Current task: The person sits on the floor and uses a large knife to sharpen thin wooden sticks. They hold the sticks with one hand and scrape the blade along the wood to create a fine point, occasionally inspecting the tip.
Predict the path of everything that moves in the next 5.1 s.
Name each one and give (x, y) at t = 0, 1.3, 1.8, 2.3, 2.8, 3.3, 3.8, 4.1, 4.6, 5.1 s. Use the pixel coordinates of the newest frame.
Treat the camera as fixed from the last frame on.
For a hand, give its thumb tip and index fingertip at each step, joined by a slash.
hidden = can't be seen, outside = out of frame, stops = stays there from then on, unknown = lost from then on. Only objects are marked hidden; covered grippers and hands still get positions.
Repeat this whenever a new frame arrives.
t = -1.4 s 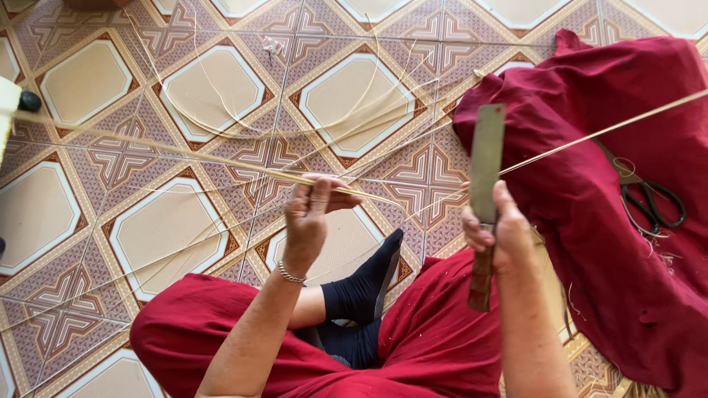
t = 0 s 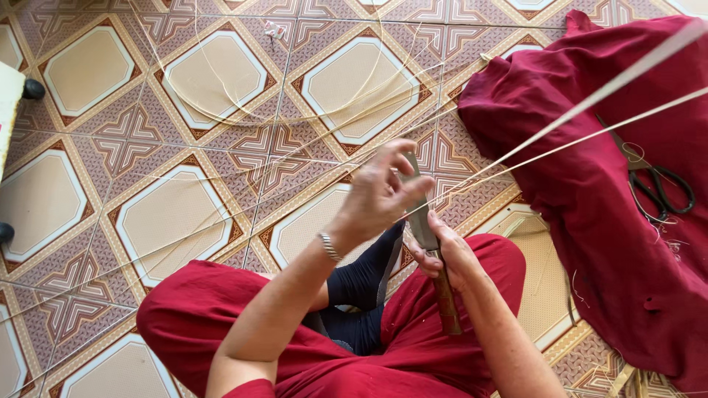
large knife with wooden handle: (428, 241) (530, 210) (489, 225) (409, 257) (413, 248) (464, 237) (413, 257) (412, 255) (412, 254) (397, 261)
long thin wooden strip: (476, 184) (503, 187) (505, 184) (459, 205) (452, 198) (476, 205) (440, 206) (441, 212) (434, 207) (430, 210)
thin split wooden strip: (553, 124) (187, 230) (185, 212) (246, 138) (374, 206) (198, 167) (216, 143) (193, 162) (181, 178) (182, 179)
left hand: (429, 183)/(412, 146) (269, 220)/(290, 228) (256, 199)/(282, 207) (315, 167)/(330, 154) (393, 203)/(393, 208) (317, 195)/(327, 201) (332, 192)/(344, 195) (315, 202)/(326, 205) (281, 198)/(291, 199) (273, 196)/(285, 198)
right hand: (433, 214)/(413, 224) (552, 186)/(516, 187) (507, 204)/(471, 206) (412, 232)/(390, 239) (415, 222)/(397, 235) (477, 210)/(451, 219) (420, 229)/(399, 242) (417, 229)/(397, 238) (420, 228)/(394, 235) (400, 235)/(383, 242)

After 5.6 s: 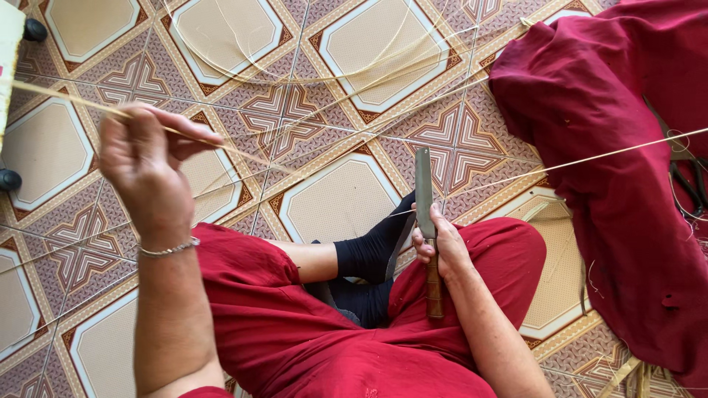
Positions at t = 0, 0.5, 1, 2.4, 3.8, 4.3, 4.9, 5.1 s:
large knife with wooden handle: (428, 231) (418, 226) (424, 211) (438, 180) (445, 168) (455, 170) (491, 161) (512, 154)
long thin wooden strip: (465, 191) (489, 174) (493, 162) (477, 144) (482, 141) (465, 153) (439, 160) (441, 157)
left hand: (146, 102)/(175, 114) (320, 27)/(327, 22) (355, 160)/(355, 161) (384, 176)/(381, 151) (393, 178)/(395, 165) (398, 183)/(398, 183) (346, 195)/(346, 194) (339, 191)/(338, 189)
right hand: (436, 205)/(414, 207) (428, 204)/(394, 203) (434, 187)/(399, 187) (443, 174)/(438, 157) (451, 164)/(454, 155) (461, 164)/(466, 156) (497, 153)/(502, 143) (517, 148)/(525, 137)

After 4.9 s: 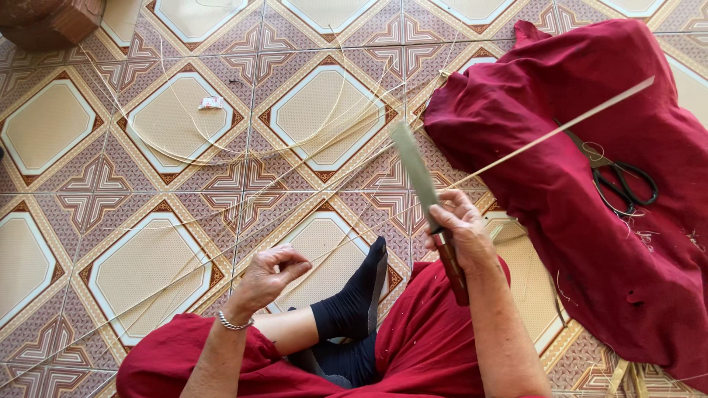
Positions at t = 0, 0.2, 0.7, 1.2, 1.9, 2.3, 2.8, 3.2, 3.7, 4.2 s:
large knife with wooden handle: (433, 214) (449, 205) (394, 236) (422, 217) (407, 223) (412, 223) (439, 208) (472, 194) (403, 234) (400, 232)
long thin wooden strip: (387, 221) (389, 218) (376, 233) (337, 252) (315, 271) (299, 279) (263, 291) (258, 290) (312, 268) (321, 265)
left hand: (307, 269)/(308, 268) (300, 267)/(299, 265) (373, 240)/(373, 236) (339, 259)/(338, 258) (362, 246)/(362, 240) (361, 247)/(359, 245) (334, 260)/(333, 259) (323, 259)/(323, 257) (372, 227)/(368, 225) (374, 236)/(375, 231)
right hand: (435, 207)/(438, 197) (451, 200)/(456, 189) (397, 229)/(400, 221) (423, 211)/(426, 205) (407, 216)/(411, 209) (414, 215)/(417, 211) (439, 202)/(443, 196) (477, 185)/(479, 180) (404, 226)/(399, 209) (400, 228)/(399, 217)

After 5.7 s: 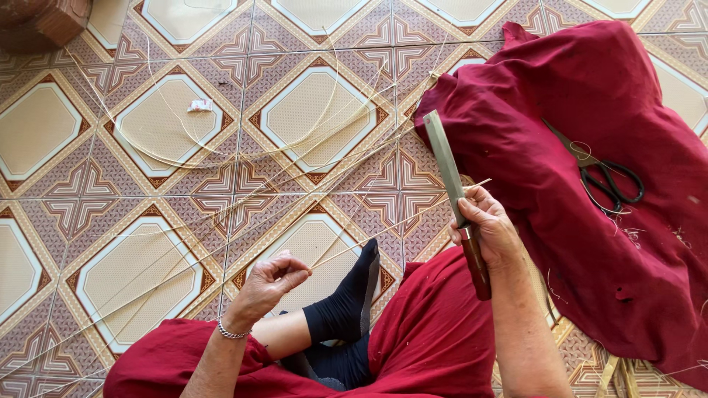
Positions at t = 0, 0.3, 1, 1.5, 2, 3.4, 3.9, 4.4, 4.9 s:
large knife with wooden handle: (459, 205) (479, 199) (422, 242) (411, 258) (405, 269) (348, 305) (353, 293) (356, 289) (379, 270)
long thin wooden strip: (260, 293) (249, 292) (211, 150) (395, 204) (401, 186) (367, 208) (364, 223) (365, 232) (362, 262)
left hand: (308, 276)/(310, 275) (293, 274)/(296, 272) (333, 185)/(339, 194) (354, 155)/(358, 134) (332, 239)/(338, 244) (318, 313)/(325, 312) (306, 334)/(313, 334) (299, 349)/(306, 350) (283, 383)/(286, 385)
right hand: (462, 198)/(460, 196) (488, 190)/(481, 186) (426, 244)/(413, 223) (414, 254)/(404, 244) (400, 253)/(391, 246) (339, 287)/(330, 282) (346, 276)/(343, 273) (348, 272)/(347, 270) (372, 255)/(372, 253)

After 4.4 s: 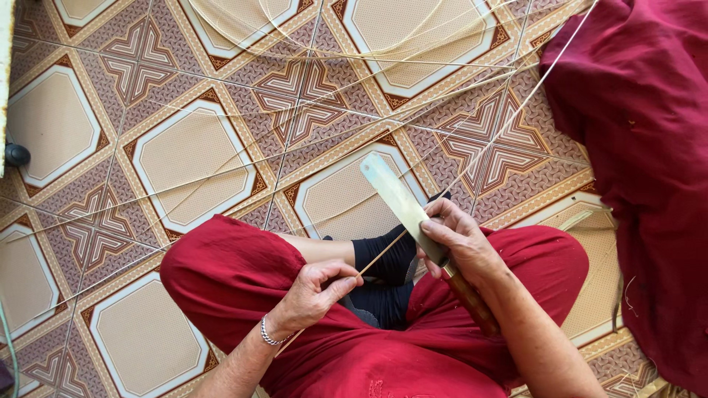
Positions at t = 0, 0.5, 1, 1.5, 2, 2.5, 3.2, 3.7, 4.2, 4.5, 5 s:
large knife with wooden handle: (429, 241) (461, 228) (421, 249) (451, 234) (461, 223) (415, 229) (470, 211) (444, 219) (502, 210) (507, 209) (535, 204)
long thin wooden strip: (456, 180) (443, 213) (433, 211) (414, 228) (397, 228) (436, 196) (417, 203) (416, 204) (409, 203) (391, 204) (362, 204)
left hand: (354, 282)/(360, 284) (333, 308)/(336, 310) (375, 265)/(378, 260) (345, 279)/(346, 278) (297, 280)/(294, 276) (380, 229)/(380, 222) (324, 238)/(318, 233) (406, 217)/(403, 211) (393, 212)/(387, 208) (373, 213)/(368, 208) (339, 213)/(336, 210)
right hand: (426, 222)/(423, 217) (459, 210)/(457, 207) (426, 227)/(428, 221) (454, 215)/(452, 210) (465, 202)/(465, 197) (419, 211)/(420, 202) (479, 194)/(482, 187) (455, 202)/(457, 195) (515, 193)/(522, 185) (523, 193)/(530, 180) (556, 188)/(564, 181)

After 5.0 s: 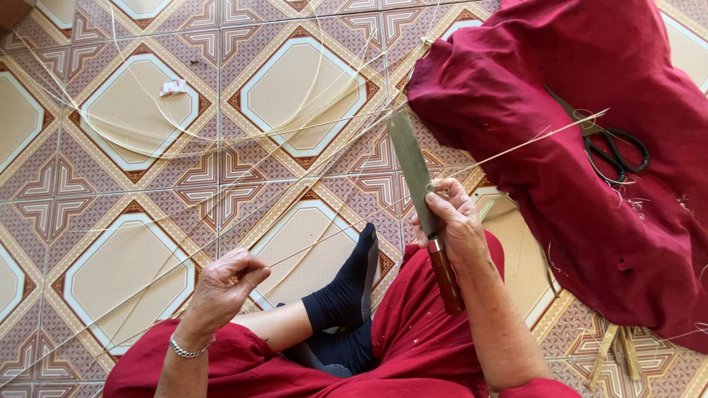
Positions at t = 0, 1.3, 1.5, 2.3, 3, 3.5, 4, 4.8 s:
large knife with wooden handle: (426, 212) (486, 191) (489, 193) (369, 239) (383, 229) (409, 212) (440, 198) (420, 214)
long thin wooden strip: (282, 260) (187, 279) (181, 281) (324, 239) (298, 260) (269, 276) (236, 280) (291, 224)
left hand: (267, 274)/(263, 273) (227, 267)/(226, 263) (226, 261)/(226, 257) (340, 230)/(341, 224) (326, 241)/(327, 237) (301, 255)/(303, 251) (261, 268)/(263, 264) (294, 221)/(301, 212)
right hand: (435, 194)/(439, 187) (495, 170)/(492, 165) (497, 170)/(494, 165) (364, 217)/(357, 211) (377, 208)/(375, 206) (405, 190)/(402, 187) (443, 175)/(440, 170) (423, 197)/(414, 176)

